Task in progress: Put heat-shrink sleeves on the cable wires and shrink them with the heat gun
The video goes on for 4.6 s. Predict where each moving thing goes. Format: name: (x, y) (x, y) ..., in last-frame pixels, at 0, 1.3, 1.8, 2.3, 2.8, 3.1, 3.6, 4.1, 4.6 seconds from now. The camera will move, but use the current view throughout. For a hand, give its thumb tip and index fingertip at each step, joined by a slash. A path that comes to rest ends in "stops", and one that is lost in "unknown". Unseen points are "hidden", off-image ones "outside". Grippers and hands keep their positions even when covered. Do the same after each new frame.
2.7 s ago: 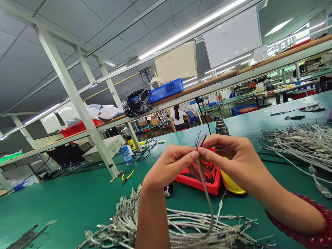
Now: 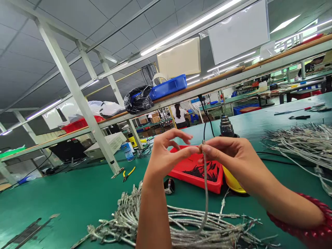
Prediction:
silver braided cable with black-sleeved wire: (206, 195) (219, 196) (219, 196) (219, 194) (219, 194) (265, 188) (280, 195) (275, 193) (264, 184)
left hand: (202, 149)/(193, 143) (205, 146)/(208, 141) (206, 146)/(209, 142) (208, 145)/(209, 141) (211, 145)/(206, 141) (132, 124)/(168, 118) (121, 125)/(161, 125) (127, 125)/(171, 129) (134, 126)/(177, 129)
right hand: (197, 155)/(199, 152) (197, 169)/(206, 161) (198, 168)/(207, 161) (198, 167)/(208, 161) (199, 165)/(206, 159) (232, 128)/(234, 128) (237, 110)/(234, 110) (234, 112)/(227, 109) (244, 108)/(240, 109)

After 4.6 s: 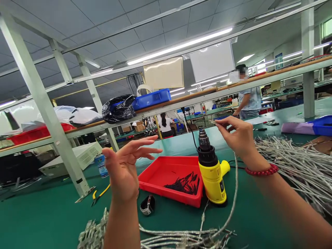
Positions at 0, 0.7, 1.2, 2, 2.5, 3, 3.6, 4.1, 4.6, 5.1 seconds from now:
silver braided cable with black-sleeved wire: (236, 196) (236, 197) (242, 197) (235, 152) (236, 153) (234, 153) (240, 200) stops
left hand: (104, 145)/(154, 146) (108, 147)/(156, 145) (163, 142)/(161, 137) (190, 156)/(189, 150) (184, 154)/(187, 154) (183, 154)/(186, 154) (171, 155)/(147, 117) stops
right hand: (217, 124)/(214, 125) (211, 127)/(208, 126) (207, 131)/(205, 131) (203, 148)/(200, 151) (203, 150)/(200, 152) (203, 151)/(200, 154) (212, 128)/(210, 130) (213, 128)/(210, 128) (213, 128)/(212, 128) (215, 127)/(213, 128)

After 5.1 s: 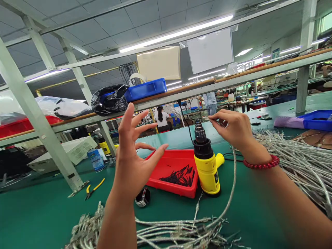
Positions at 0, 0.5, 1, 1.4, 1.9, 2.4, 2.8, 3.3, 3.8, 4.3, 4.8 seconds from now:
right hand: (211, 119)/(209, 120) (214, 119)/(213, 120) (213, 120)/(211, 121) (214, 119)/(211, 121) (214, 119)/(212, 120) (218, 118)/(216, 119) (220, 119)/(218, 119) (220, 119)/(218, 119) (213, 120)/(213, 120) (217, 118)/(217, 119) (220, 118)/(219, 119)

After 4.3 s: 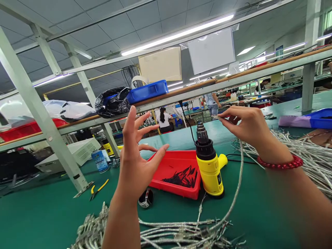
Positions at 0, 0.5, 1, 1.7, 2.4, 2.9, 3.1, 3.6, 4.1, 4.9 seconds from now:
silver braided cable with black-sleeved wire: (238, 188) (239, 188) (239, 191) (239, 192) (238, 194) (239, 194) (238, 193) (241, 194) (239, 192) (228, 192)
right hand: (219, 119)/(219, 119) (222, 118)/(221, 119) (217, 120)/(216, 121) (213, 121)/(212, 123) (211, 121)/(209, 122) (211, 121)/(209, 122) (211, 121)/(209, 120) (209, 121)/(206, 127) (212, 120)/(208, 121) (211, 118)/(206, 115)

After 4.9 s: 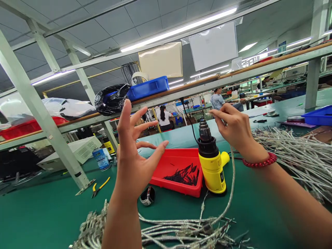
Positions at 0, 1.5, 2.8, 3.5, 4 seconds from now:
silver braided cable with black-sleeved wire: (232, 190) (234, 189) (245, 184) (248, 187) (248, 186)
left hand: (166, 143)/(133, 99) (168, 142)/(138, 99) (150, 136)/(129, 98) (151, 135)/(125, 95) (151, 135)/(124, 97)
right hand: (214, 115)/(208, 112) (216, 113)/(212, 112) (229, 110)/(223, 108) (226, 111)/(218, 111) (225, 111)/(218, 111)

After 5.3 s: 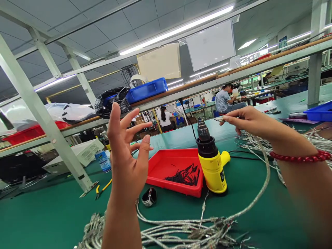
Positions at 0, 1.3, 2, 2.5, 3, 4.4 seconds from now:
silver braided cable with black-sleeved wire: (265, 186) (248, 191) (248, 190) (248, 190) (253, 187) (250, 151)
left hand: (152, 137)/(120, 101) (153, 139)/(116, 101) (152, 140)/(113, 101) (148, 138)/(110, 101) (145, 139)/(106, 101) (170, 169)/(170, 169)
right hand: (220, 118)/(219, 126) (215, 116)/(211, 114) (211, 117)/(207, 116) (213, 117)/(208, 115) (222, 113)/(217, 113) (212, 158)/(202, 160)

